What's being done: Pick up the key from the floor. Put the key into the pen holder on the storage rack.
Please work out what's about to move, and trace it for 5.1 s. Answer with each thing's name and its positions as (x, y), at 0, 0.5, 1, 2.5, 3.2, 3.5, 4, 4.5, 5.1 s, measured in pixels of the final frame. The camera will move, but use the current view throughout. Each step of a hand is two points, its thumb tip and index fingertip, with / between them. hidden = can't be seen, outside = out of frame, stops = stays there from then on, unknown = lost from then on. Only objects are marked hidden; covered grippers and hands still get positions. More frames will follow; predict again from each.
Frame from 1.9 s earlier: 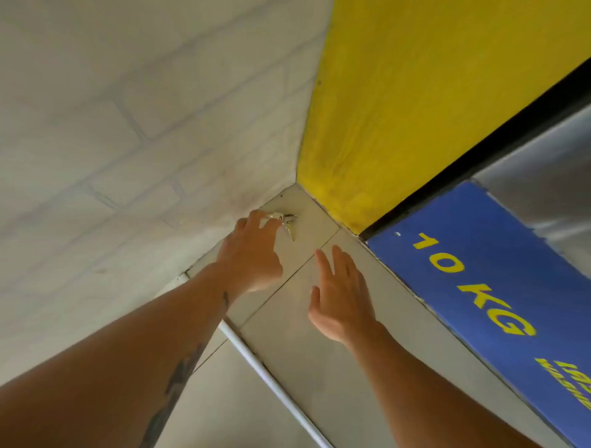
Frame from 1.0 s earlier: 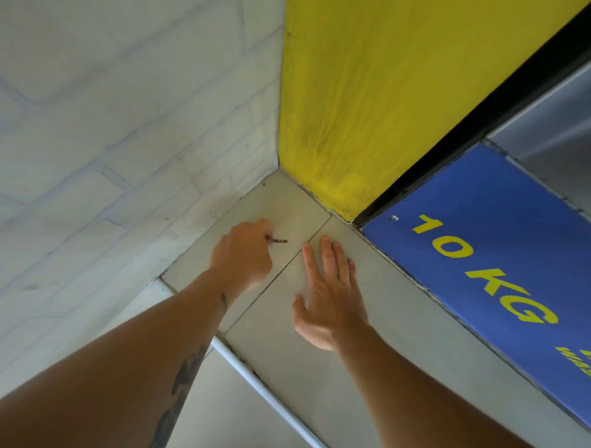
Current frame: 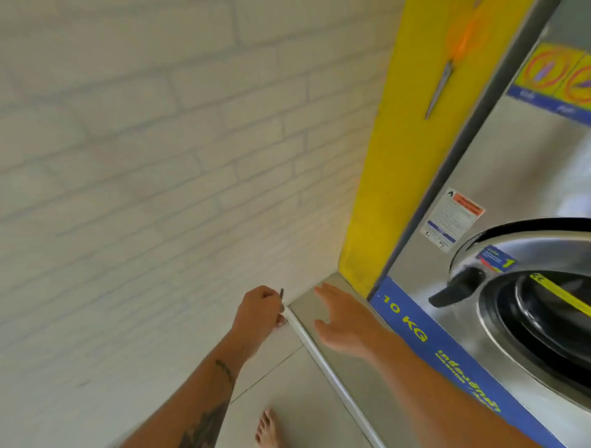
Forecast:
small metal keys on a ring: (281, 298) outside hidden hidden hidden hidden hidden hidden hidden
left hand: (270, 307)/(281, 306) outside unknown
right hand: (315, 319)/(315, 284) outside/(96, 384) unknown

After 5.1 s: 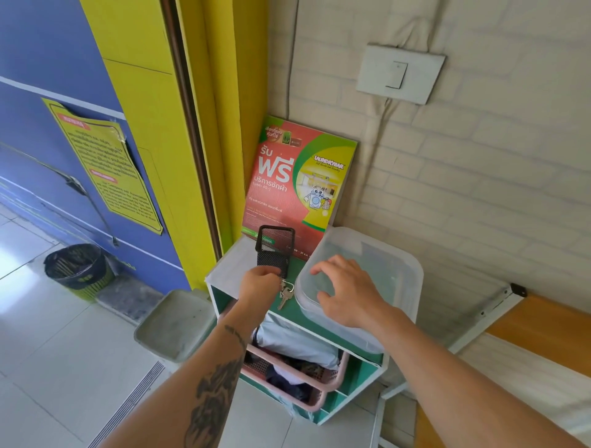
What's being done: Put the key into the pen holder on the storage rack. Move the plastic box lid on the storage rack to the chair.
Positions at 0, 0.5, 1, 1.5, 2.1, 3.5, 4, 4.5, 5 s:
clear plastic box lid: (361, 281) (361, 281) (361, 281) (361, 280) (360, 280) (358, 274) (371, 275) (471, 328) (512, 434)
left hand: (271, 282)/(282, 272) (291, 299)/(298, 297) (297, 300)/(298, 295) (296, 301)/(297, 294) (290, 300)/(296, 295) (313, 270)/(324, 260) (319, 268)/(326, 256) (444, 340)/(440, 311) outside/(487, 412)
right hand: (320, 291)/(313, 272) (309, 302)/(317, 265) (299, 304)/(317, 274) (298, 302)/(316, 270) (303, 293)/(319, 266) (388, 281)/(404, 264) (418, 285)/(433, 269) (580, 373)/outside outside

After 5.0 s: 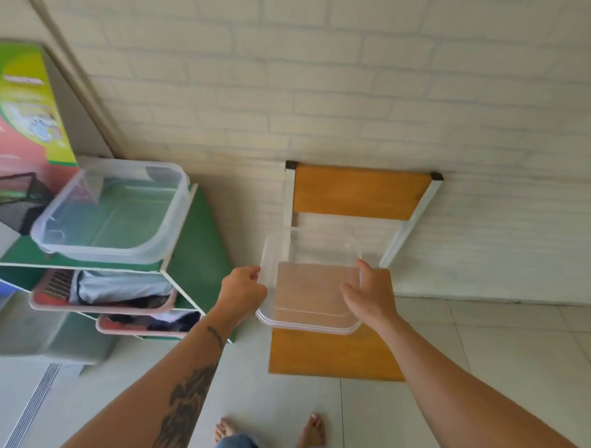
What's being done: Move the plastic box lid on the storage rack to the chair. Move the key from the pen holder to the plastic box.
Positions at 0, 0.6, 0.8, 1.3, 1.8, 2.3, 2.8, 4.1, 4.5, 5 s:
small metal keys on a ring: (46, 247) (46, 247) (46, 247) (46, 247) (46, 247) (46, 247) (46, 247) (27, 231) (27, 191) (112, 201)
clear plastic box lid: (311, 281) (320, 312) stops
left hand: (258, 294)/(264, 271) (290, 316)/(287, 301) (291, 320)/(288, 305) (281, 299)/(289, 294) (260, 254)/(267, 244) (117, 247)/(128, 231) outside/(4, 225) (11, 234)/(23, 221) (19, 189)/(23, 184) (93, 203)/(105, 196)
right hand: (346, 286)/(356, 260) (346, 315)/(350, 301) (341, 315)/(341, 301) (337, 306)/(341, 290) (319, 257)/(317, 235) (203, 222)/(205, 197) (138, 216)/(161, 203) (159, 225)/(163, 207) stops

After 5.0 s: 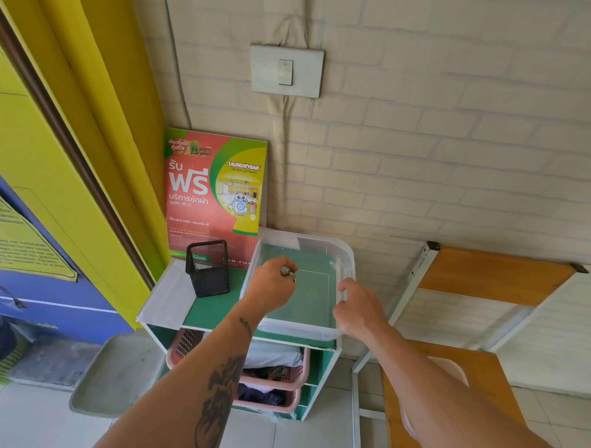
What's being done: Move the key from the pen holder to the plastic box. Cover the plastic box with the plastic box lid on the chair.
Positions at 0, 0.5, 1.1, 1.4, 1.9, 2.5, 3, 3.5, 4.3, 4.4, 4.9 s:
small metal keys on a ring: (287, 272) (292, 292) stops
clear plastic box lid: (432, 395) (432, 395) (432, 395) (432, 395) (432, 395) (432, 395) (431, 400) (453, 382) (441, 287) (411, 283) (310, 269)
left hand: (289, 277)/(300, 271) (278, 273)/(292, 265) (286, 279)/(301, 271) (350, 302)/(367, 295) (453, 369)/(467, 363) (425, 395)/(414, 371) (422, 409)/(408, 381) (441, 377)/(433, 357) (417, 297)/(403, 270) (385, 288)/(373, 261) (267, 279)/(266, 249)
right hand: (343, 305)/(338, 286) (340, 304)/(338, 285) (360, 291)/(359, 277) (424, 313)/(420, 293) (517, 382)/(505, 363) (476, 408)/(467, 385) (465, 418)/(458, 397) (500, 396)/(496, 377) (502, 302)/(500, 279) (472, 292)/(474, 267) (352, 279)/(356, 266)

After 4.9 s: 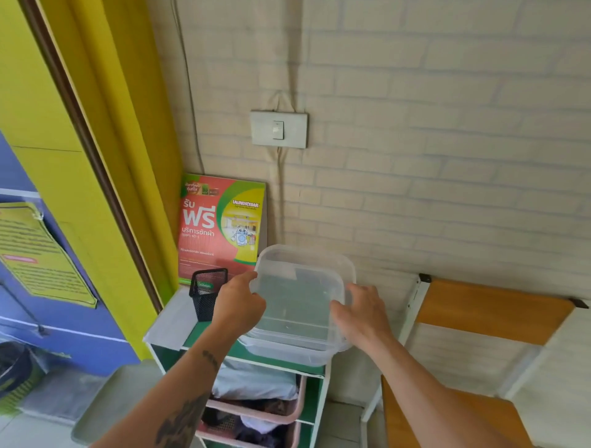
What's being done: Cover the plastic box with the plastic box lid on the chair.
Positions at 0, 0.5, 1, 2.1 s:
clear plastic box lid: (301, 296) (294, 302) stops
left hand: (257, 300)/(260, 275) (253, 306)/(253, 281) (272, 293)/(267, 269) (273, 296)/(266, 272)
right hand: (333, 302)/(340, 292) (322, 311)/(333, 300) (309, 302)/(320, 276) (307, 306)/(317, 280)

